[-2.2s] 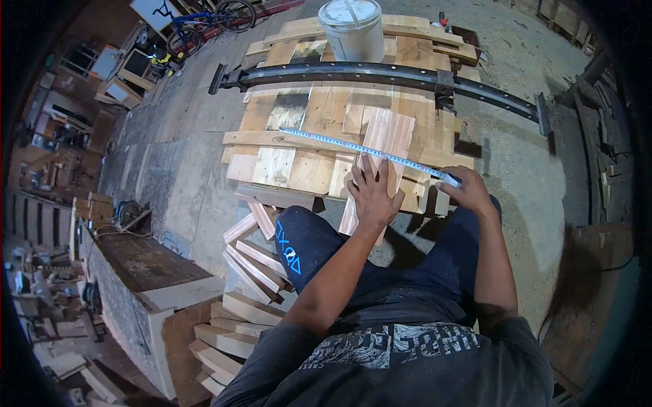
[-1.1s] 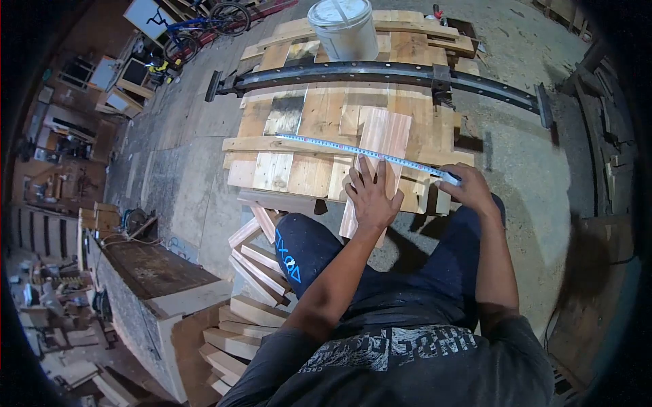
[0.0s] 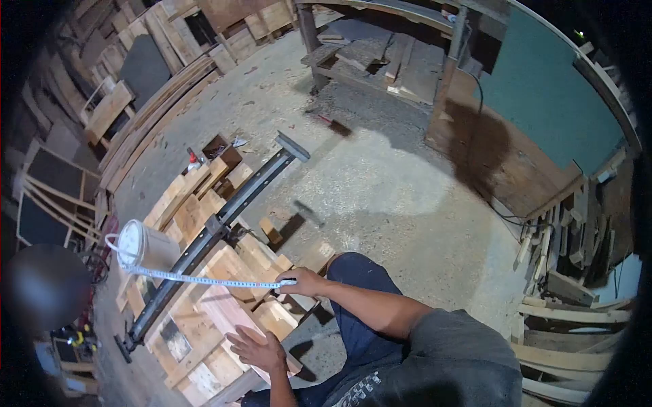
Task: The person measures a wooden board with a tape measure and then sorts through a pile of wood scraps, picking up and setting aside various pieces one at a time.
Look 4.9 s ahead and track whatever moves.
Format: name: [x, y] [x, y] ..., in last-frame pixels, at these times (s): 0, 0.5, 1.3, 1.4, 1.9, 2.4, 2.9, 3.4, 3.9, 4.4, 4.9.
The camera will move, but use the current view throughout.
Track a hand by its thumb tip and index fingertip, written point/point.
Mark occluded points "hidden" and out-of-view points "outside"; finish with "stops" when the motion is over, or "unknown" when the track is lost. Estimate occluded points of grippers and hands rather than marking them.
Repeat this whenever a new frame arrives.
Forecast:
tape measure: [286, 284] [316, 270] [331, 312] [328, 309] [383, 254] [410, 211] [451, 201] [499, 247] [508, 272] [558, 285] hidden
left hand: [268, 334]/[236, 328] [263, 330]/[231, 323] [252, 328]/[226, 314] [252, 327]/[228, 313] [239, 324]/[222, 311] [251, 266]/[220, 248] [567, 56]/[575, 40] [597, 56]/[584, 46] [573, 42]/[576, 37] [578, 50]/[575, 41] [578, 53]/[573, 44]
right hand: [281, 293]/[279, 286] [308, 275]/[308, 271] [314, 319]/[316, 297] [309, 316]/[314, 294] [375, 256]/[373, 251] [408, 206]/[404, 206] [449, 200]/[448, 197] [497, 245]/[499, 242] [506, 274]/[505, 275] [553, 300]/[555, 289] [528, 305]/[540, 294]

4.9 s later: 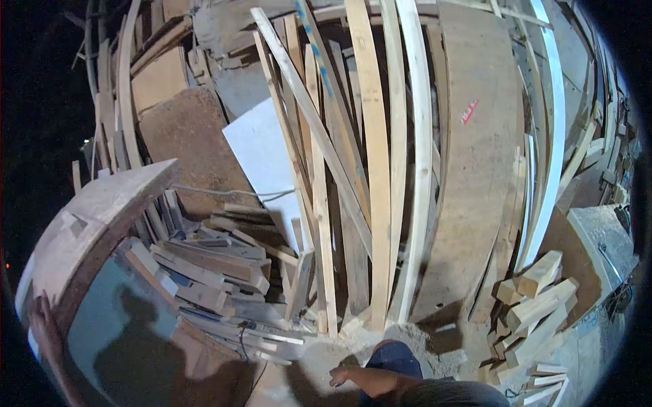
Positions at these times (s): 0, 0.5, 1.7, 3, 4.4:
tape measure: hidden hidden hidden [299, 379] [285, 387]
left hand: [44, 303]/[37, 297] [44, 303]/[42, 303] [42, 300]/[40, 301] [197, 346]/[195, 351] [65, 260]/[65, 241]
right hand: [356, 392]/[338, 382] [345, 389]/[337, 376] outside [297, 393]/[282, 367] [284, 392]/[281, 389]

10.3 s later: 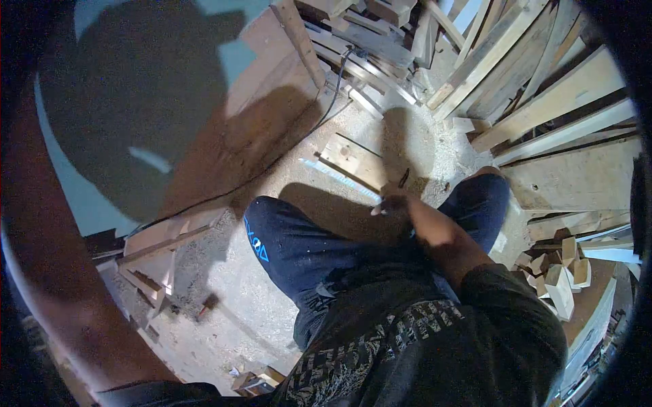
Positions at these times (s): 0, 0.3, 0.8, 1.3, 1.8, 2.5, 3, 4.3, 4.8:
tape measure: [383, 203] [375, 221] [351, 191] [359, 173] hidden hidden hidden hidden [423, 97]
right hand: [377, 211]/[383, 199] [382, 220]/[379, 221] [352, 204]/[353, 201] [352, 182]/[357, 177] [400, 78]/[395, 85] [325, 2]/outside [346, 13]/outside outside outside

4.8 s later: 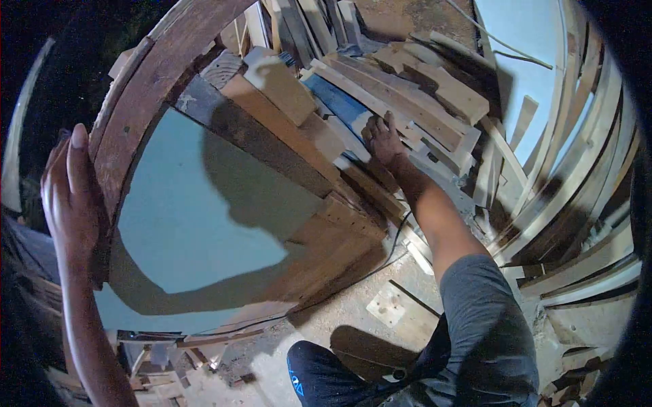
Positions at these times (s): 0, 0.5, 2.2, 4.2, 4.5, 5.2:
blue-painted plank: [341, 107] [375, 118] hidden hidden [276, 309] [276, 309]
gray-stained pale plank: hidden hidden hidden hidden [406, 270] [438, 199]
right hand: [374, 145]/[370, 127] [415, 129]/[415, 135] unknown

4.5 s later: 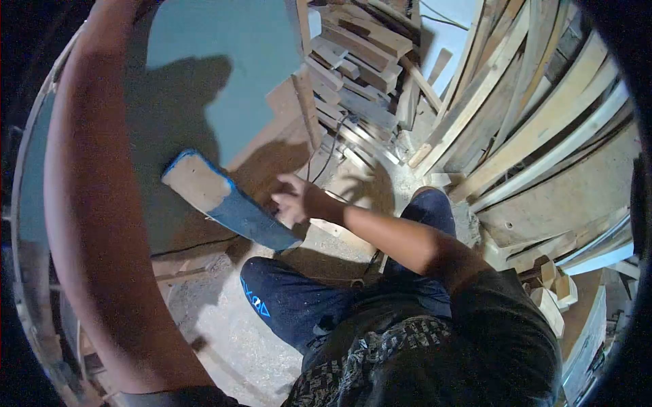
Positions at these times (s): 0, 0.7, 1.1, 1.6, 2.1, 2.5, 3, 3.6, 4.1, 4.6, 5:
gray-stained pale plank: [369, 130] [374, 102] [367, 95] [402, 111] [434, 171] [435, 174] [403, 196] [354, 229] [335, 236] stops
right hand: [275, 198]/[281, 181] [380, 124]/[389, 114] [375, 126]/[378, 107] [438, 157]/[439, 154] [481, 212]/[475, 211] [474, 211]/[482, 218] unknown

